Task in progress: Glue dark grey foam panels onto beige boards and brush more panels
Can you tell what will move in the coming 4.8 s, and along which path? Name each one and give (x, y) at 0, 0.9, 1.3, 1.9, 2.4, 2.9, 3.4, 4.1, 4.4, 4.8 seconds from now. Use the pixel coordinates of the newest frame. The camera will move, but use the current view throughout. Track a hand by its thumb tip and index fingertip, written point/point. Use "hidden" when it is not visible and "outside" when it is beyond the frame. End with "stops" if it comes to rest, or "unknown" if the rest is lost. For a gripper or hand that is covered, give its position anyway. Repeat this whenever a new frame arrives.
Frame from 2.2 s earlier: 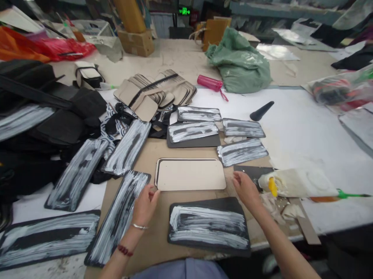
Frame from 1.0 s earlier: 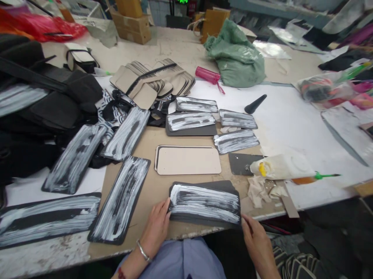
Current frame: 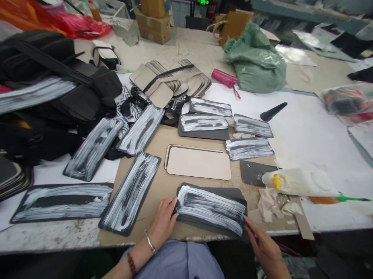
dark grey glued foam panel: (210, 210) (215, 210) (222, 209) (208, 180) (200, 160) stops
left hand: (174, 214)/(179, 200) (176, 218)/(179, 198) (170, 204)/(175, 195) (165, 174)/(164, 177) (172, 152)/(168, 151) (173, 153)/(170, 151) stops
right hand: (247, 232)/(242, 220) (269, 234)/(256, 226) unknown

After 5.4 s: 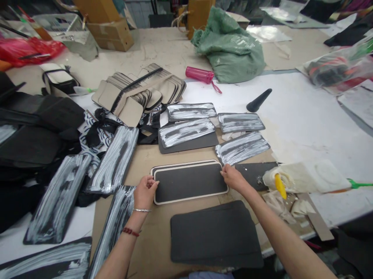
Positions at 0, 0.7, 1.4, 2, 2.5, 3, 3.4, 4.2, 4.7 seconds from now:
left hand: (158, 182)/(154, 178) (157, 182)/(154, 178) (159, 186)/(171, 177) (176, 188)/(173, 173) (176, 189)/(173, 173) (178, 189)/(174, 173) (177, 189)/(173, 172) (146, 189)/(147, 180) (146, 187)/(145, 181)
right hand: (223, 172)/(223, 173) (223, 172)/(224, 174) (223, 172)/(223, 173) (223, 172)/(223, 173) (223, 172)/(224, 173) (217, 170)/(220, 168) (192, 183)/(190, 166) (223, 179)/(224, 173) unknown

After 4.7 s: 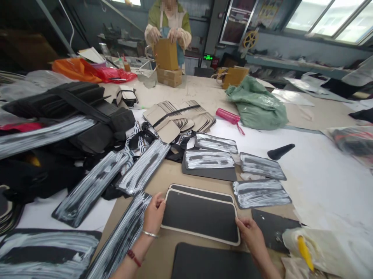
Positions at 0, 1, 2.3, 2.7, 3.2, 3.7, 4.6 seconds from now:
beige rounded board: (200, 216) (198, 210) stops
dark grey glued foam panel: (200, 216) (199, 210) stops
left hand: (165, 200)/(163, 194) (160, 193)/(155, 185) (165, 202)/(160, 202) (160, 211)/(159, 217) (118, 192)/(116, 195) (123, 192)/(119, 197) (166, 206)/(167, 199)

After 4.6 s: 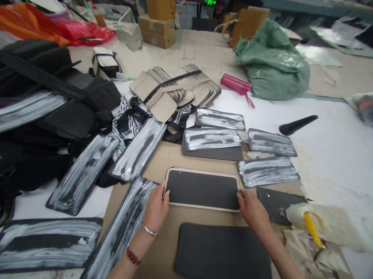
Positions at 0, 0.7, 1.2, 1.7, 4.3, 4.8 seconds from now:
beige rounded board: (202, 190) (206, 192) (194, 183) (194, 183) hidden hidden
dark grey glued foam panel: (202, 190) (206, 192) (194, 183) (194, 183) hidden hidden
beige rounded board: (163, 107) (163, 107) (170, 103) (180, 97) (206, 194) (206, 194)
dark grey glued foam panel: (269, 171) (269, 171) (269, 171) (269, 171) (230, 206) (216, 201)

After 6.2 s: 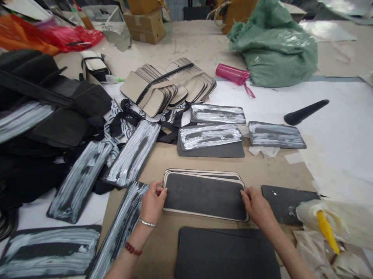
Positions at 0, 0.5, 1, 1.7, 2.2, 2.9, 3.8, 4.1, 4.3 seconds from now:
left hand: (165, 189)/(162, 183) (164, 190)/(162, 183) (166, 189)/(164, 184) (164, 191)/(164, 185) (164, 191)/(163, 185) (165, 191)/(164, 186) (193, 192)/(192, 175) stops
right hand: (243, 192)/(246, 198) (242, 191)/(244, 196) (243, 190)/(244, 194) (241, 190)/(245, 195) (241, 189)/(243, 194) (242, 190)/(243, 194) (243, 190)/(245, 194) (207, 192)/(211, 177) (210, 195)/(213, 176)

